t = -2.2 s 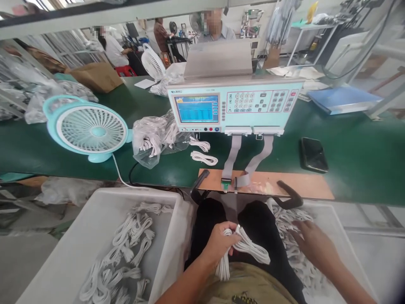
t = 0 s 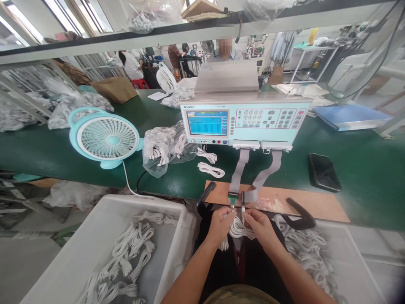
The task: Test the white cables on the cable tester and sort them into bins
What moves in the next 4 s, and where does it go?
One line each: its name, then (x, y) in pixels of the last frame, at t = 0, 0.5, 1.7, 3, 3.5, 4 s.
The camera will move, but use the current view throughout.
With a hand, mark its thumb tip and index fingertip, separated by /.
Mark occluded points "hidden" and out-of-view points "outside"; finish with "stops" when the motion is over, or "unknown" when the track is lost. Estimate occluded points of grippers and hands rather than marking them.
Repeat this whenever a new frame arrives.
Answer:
coiled white cable: (224, 242) (229, 244) (231, 250) (250, 251) (244, 230) (244, 228)
left hand: (235, 212)/(236, 220) (235, 209)/(235, 218) (241, 214)/(238, 225) (250, 242)/(245, 243) (240, 218)/(238, 224) (235, 215)/(235, 224)

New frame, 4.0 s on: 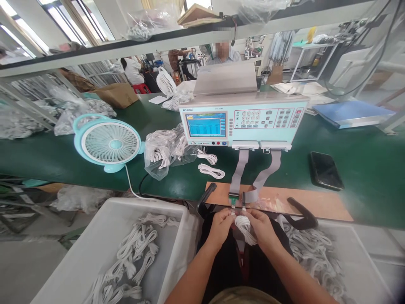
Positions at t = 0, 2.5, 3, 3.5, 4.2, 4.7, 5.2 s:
coiled white cable: hidden hidden hidden hidden (256, 258) (253, 267) (254, 254)
coiled white cable: hidden hidden hidden hidden (235, 278) (230, 278) (238, 261)

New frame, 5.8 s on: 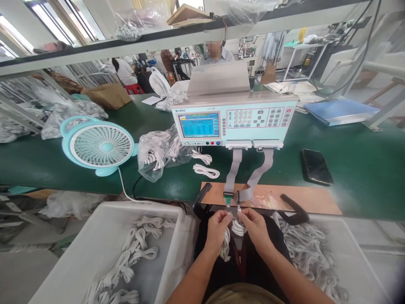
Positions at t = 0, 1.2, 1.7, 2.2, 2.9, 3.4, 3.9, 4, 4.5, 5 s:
coiled white cable: (225, 245) (228, 238) hidden hidden (252, 258) (251, 250) (238, 260) (238, 258) (242, 232) (239, 231)
left hand: (232, 214)/(230, 218) (230, 209)/(233, 216) (230, 205)/(230, 217) (233, 209)/(233, 221) (245, 224)/(245, 222) (252, 254)/(254, 258) (239, 228)/(238, 238) (239, 226)/(238, 237) (235, 217)/(236, 223) (230, 215)/(231, 224)
right hand: (239, 213)/(241, 218) (236, 210)/(234, 211) unknown

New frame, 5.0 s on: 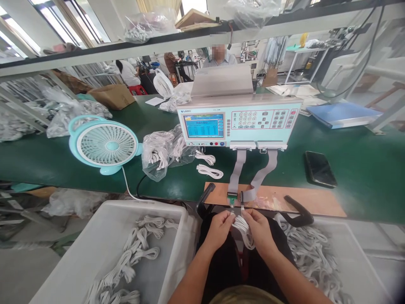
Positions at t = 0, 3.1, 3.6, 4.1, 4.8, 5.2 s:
coiled white cable: (244, 231) (236, 226) (238, 227) (242, 230) hidden hidden
coiled white cable: hidden hidden hidden hidden (242, 256) (253, 259)
coiled white cable: hidden hidden hidden hidden (231, 279) (261, 287)
left hand: (235, 215)/(236, 225) (167, 233)/(170, 225) unknown
right hand: (242, 211)/(243, 218) (238, 208)/(239, 213) (240, 208)/(239, 213) (243, 210)/(243, 216) (283, 252)/(289, 259) (259, 253)/(252, 257)

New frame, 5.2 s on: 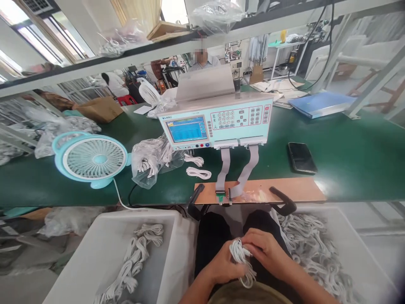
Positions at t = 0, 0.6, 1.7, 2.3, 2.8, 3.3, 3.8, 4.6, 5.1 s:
coiled white cable: (239, 251) (232, 239) (232, 226) (233, 224) (226, 221) (226, 220) (226, 218) (230, 223) (226, 226)
coiled white cable: (247, 275) hidden (216, 243) (210, 245) hidden hidden hidden (221, 241) (230, 244)
left hand: (249, 271)/(251, 263) (236, 241)/(233, 233) (226, 217)/(226, 217) (226, 213)/(225, 224) (221, 207)/(225, 215) (221, 205)/(226, 210) (221, 201)/(223, 212) (225, 208)/(226, 216) (226, 210)/(225, 221)
right hand: (243, 244)/(238, 249) (236, 224)/(235, 230) (228, 207)/(231, 215) (227, 205)/(228, 211) (227, 205)/(228, 212) (227, 205)/(226, 210) (227, 204)/(226, 208) (227, 205)/(229, 212) (225, 208)/(228, 218)

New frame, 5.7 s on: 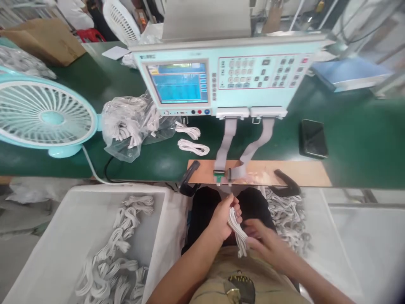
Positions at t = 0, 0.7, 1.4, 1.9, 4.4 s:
coiled white cable: (238, 231) (251, 228) (229, 215) (229, 205) hidden
left hand: (233, 192)/(236, 201) (250, 235)/(252, 234) (224, 197)/(224, 204) (224, 195)/(226, 196) (129, 287)/(127, 279)
right hand: (251, 235)/(247, 227) (252, 223)/(245, 217) (231, 201)/(233, 210) (230, 194)/(228, 197) unknown

